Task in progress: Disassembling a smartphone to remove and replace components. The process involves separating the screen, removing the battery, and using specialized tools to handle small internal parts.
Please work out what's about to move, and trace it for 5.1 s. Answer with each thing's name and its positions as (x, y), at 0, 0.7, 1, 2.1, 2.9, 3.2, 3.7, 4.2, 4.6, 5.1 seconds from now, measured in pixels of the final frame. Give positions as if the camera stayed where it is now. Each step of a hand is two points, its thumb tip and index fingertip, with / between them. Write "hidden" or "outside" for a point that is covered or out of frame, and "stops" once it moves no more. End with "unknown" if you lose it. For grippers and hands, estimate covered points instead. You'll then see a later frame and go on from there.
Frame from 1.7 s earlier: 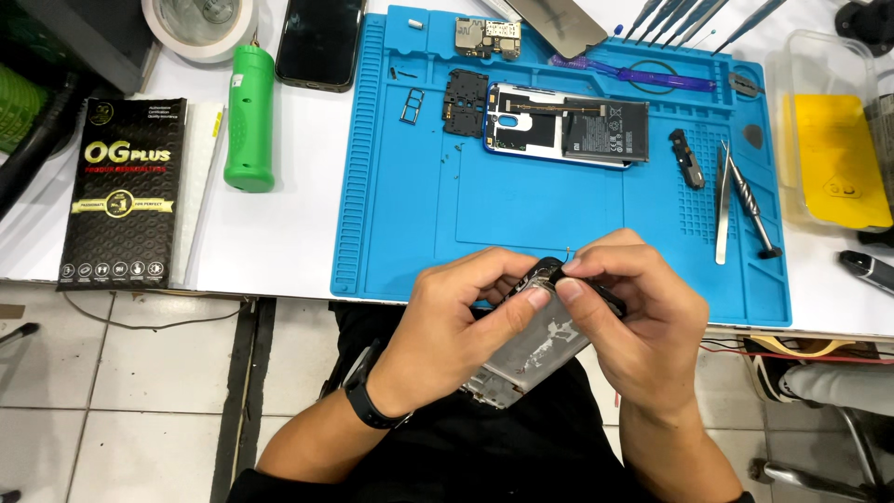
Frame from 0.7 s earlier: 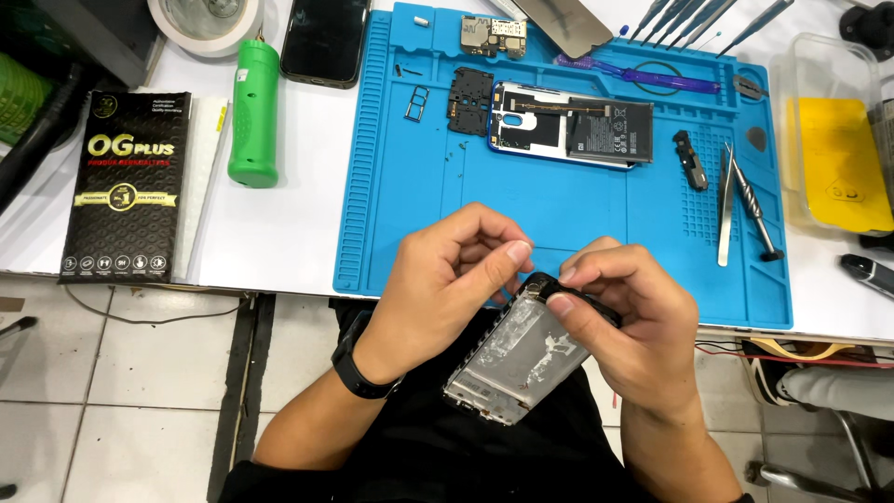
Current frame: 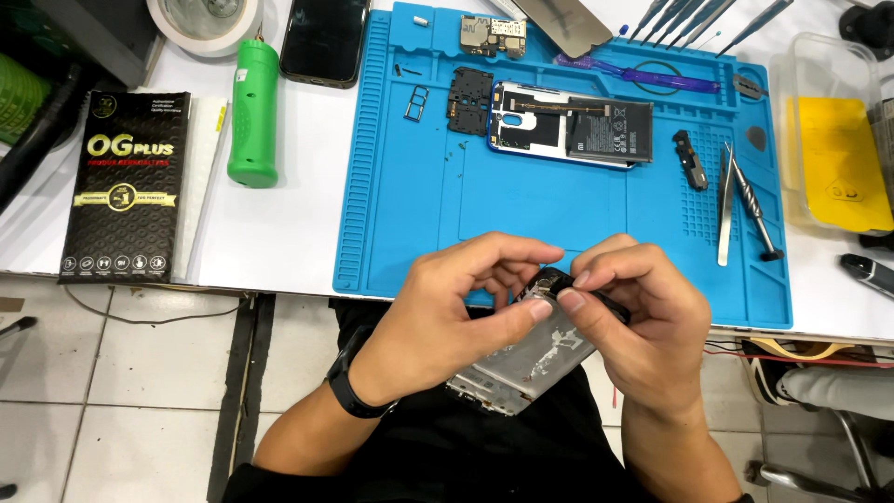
phone screen frame with grey metal back: (531, 348) (534, 343) (528, 351) (535, 345) (522, 338) (520, 333) (521, 330) (522, 334) (524, 345) (526, 342)
left hand: (545, 305)/(557, 258) (539, 286)/(548, 271) (531, 274)/(547, 274) (537, 290)/(546, 275) (519, 274)/(528, 266) (515, 271)/(522, 265) (519, 272)/(527, 267) (535, 288)/(536, 273) (533, 286)/(533, 275) (534, 291)/(535, 281)
right hand: (566, 296)/(589, 288) (555, 300)/(575, 293) (555, 303)/(578, 293) (557, 300)/(577, 289) (567, 293)/(559, 259) (570, 283)/(558, 255) (562, 287)/(556, 259) (559, 291)/(560, 267) (562, 295)/(559, 265) (558, 294)/(559, 273)

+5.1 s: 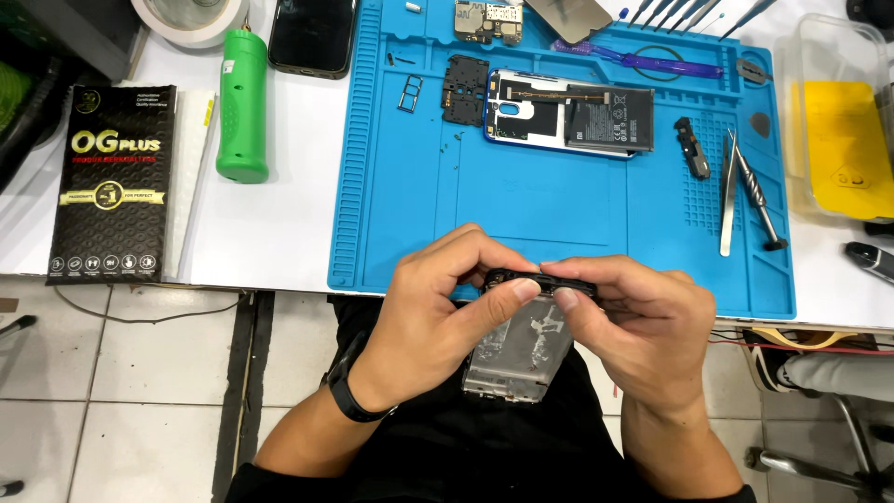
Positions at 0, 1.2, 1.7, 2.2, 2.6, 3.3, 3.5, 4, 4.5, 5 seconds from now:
phone screen frame with grey metal back: (522, 338) (525, 329) (525, 324) (519, 325) (518, 324) (516, 333) (517, 335) (516, 353) (521, 383) (516, 384)
silver precision screwdriver with black cap: (754, 194) (754, 194) (754, 194) (754, 194) (754, 194) (754, 194) (758, 193) (779, 177) (884, 169) (606, 119)
left hand: (530, 287)/(532, 276) (529, 275)/(532, 255) (515, 276)/(539, 239) (515, 263)/(533, 252) (517, 262)/(535, 246) (515, 264)/(524, 255) (519, 267)/(527, 258) (521, 287)/(527, 276) (531, 305)/(553, 300) (525, 305)/(540, 305)
right hand: (555, 288)/(557, 267) (556, 271)/(557, 252) (549, 256)/(548, 242) (543, 262)/(541, 251) (546, 261)/(545, 246) (719, 188)/(715, 180) (754, 195)/(776, 172) (770, 179)/(787, 178) (848, 162)/(845, 147) (586, 125)/(641, 57)

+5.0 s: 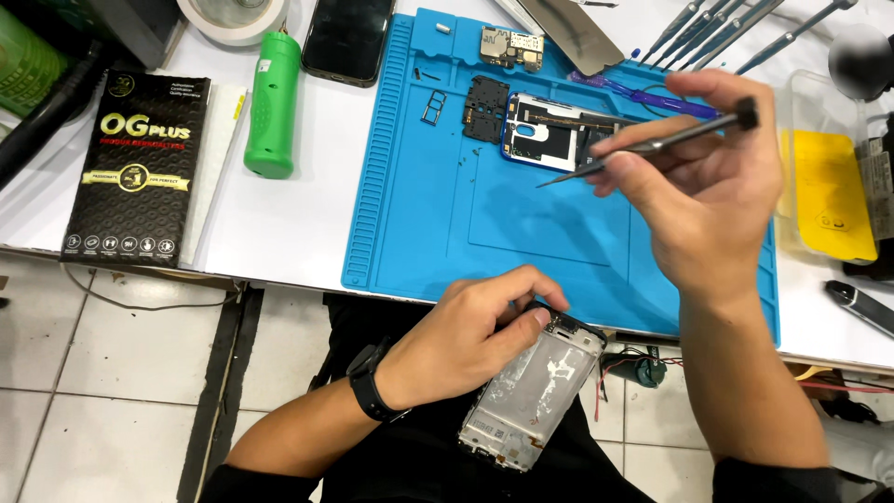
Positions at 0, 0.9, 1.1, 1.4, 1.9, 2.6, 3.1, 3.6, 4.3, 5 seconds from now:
phone screen frame with grey metal back: (531, 388) (526, 390) (526, 389) (531, 378) (525, 310) (525, 303) stops
silver precision screwdriver with black cap: (654, 144) (497, 94) (500, 96) (526, 90) (644, 163) (611, 198) (612, 200) (621, 205) (635, 234) (598, 229)
left hand: (543, 313)/(557, 314) (518, 324)/(542, 335) (534, 324)/(544, 333) (539, 309)/(537, 321) (522, 255)/(521, 251) (518, 252)/(515, 240) (514, 249)/(512, 245) (523, 258)/(519, 240) (499, 243)/(516, 232) (498, 245)/(510, 228)
right hand: (614, 150)/(671, 94) (484, 103)/(522, 56) (484, 105)/(522, 59) (501, 103)/(549, 54) (626, 145)/(682, 114) (593, 174)/(656, 145) (594, 179)/(656, 145) (592, 192)/(665, 138) (614, 215)/(702, 187) (574, 217)/(648, 188)

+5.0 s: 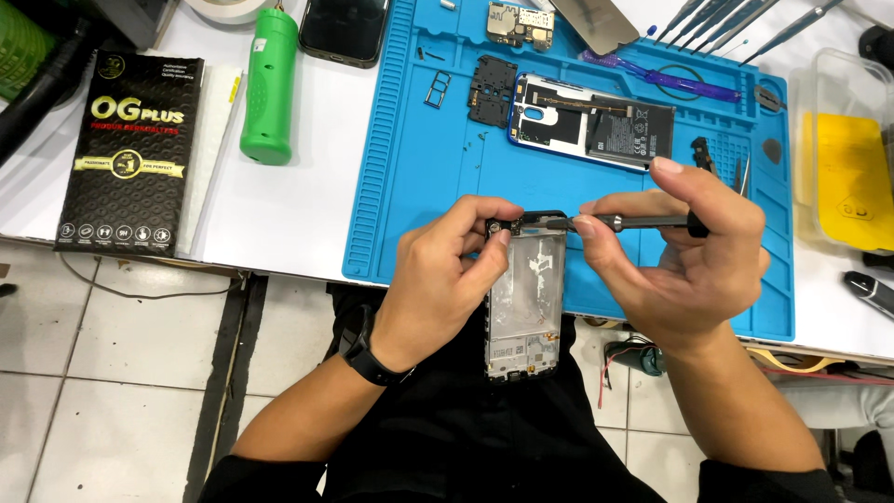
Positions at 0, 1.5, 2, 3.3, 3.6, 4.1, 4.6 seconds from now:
phone screen frame with grey metal back: (525, 296) (523, 295) (522, 296) (530, 289) (533, 290) (543, 288) (553, 295)
silver precision screwdriver with black cap: (615, 222) (590, 227) (591, 215) (694, 207) (846, 203) (793, 215) (789, 218)
left hand: (503, 235)/(515, 218) (501, 231)/(515, 212) (500, 233)/(513, 210) (504, 230)/(513, 205) (508, 232)/(519, 207) (515, 232)/(524, 207) (525, 238)/(532, 207)
right hand: (583, 206)/(665, 176) (599, 224)/(613, 169) (584, 200)/(621, 159) (649, 213)/(792, 133) (815, 205)/(842, 183) (767, 212)/(796, 150) (692, 250)/(691, 201)

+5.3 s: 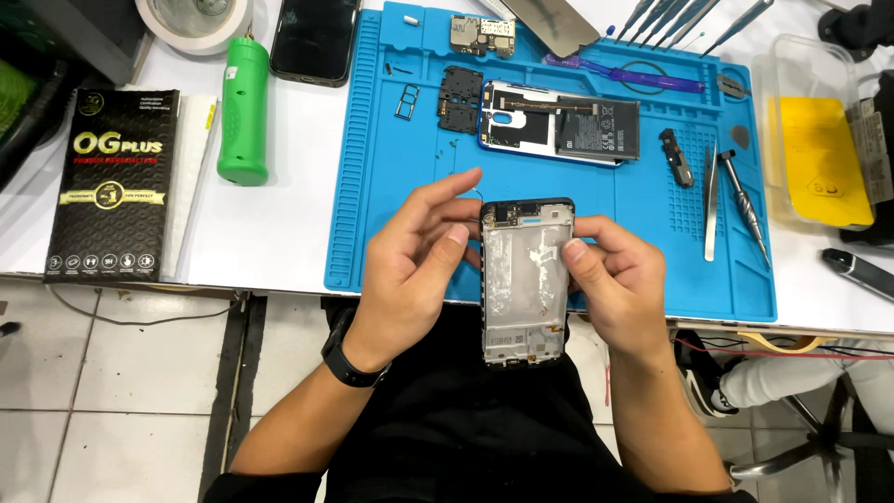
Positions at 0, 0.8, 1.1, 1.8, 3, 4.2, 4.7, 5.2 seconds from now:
phone screen frame with grey metal back: (527, 282) (528, 282) (524, 286) (515, 297) (509, 294) (512, 351) (504, 378) (502, 376)
left hand: (464, 228)/(473, 177) (489, 253)/(494, 246) (482, 247)/(497, 242) (494, 262)/(497, 262) (481, 240)/(490, 239) (488, 294)/(497, 290) (484, 320)/(495, 318) (476, 324)/(495, 312)
right hand: (570, 245)/(554, 235) (572, 252)/(561, 241) (571, 255)/(558, 239) (518, 229)/(515, 222) (520, 237)/(519, 241) (524, 295)/(520, 294) (517, 322)/(514, 320) (512, 322)/(508, 317)

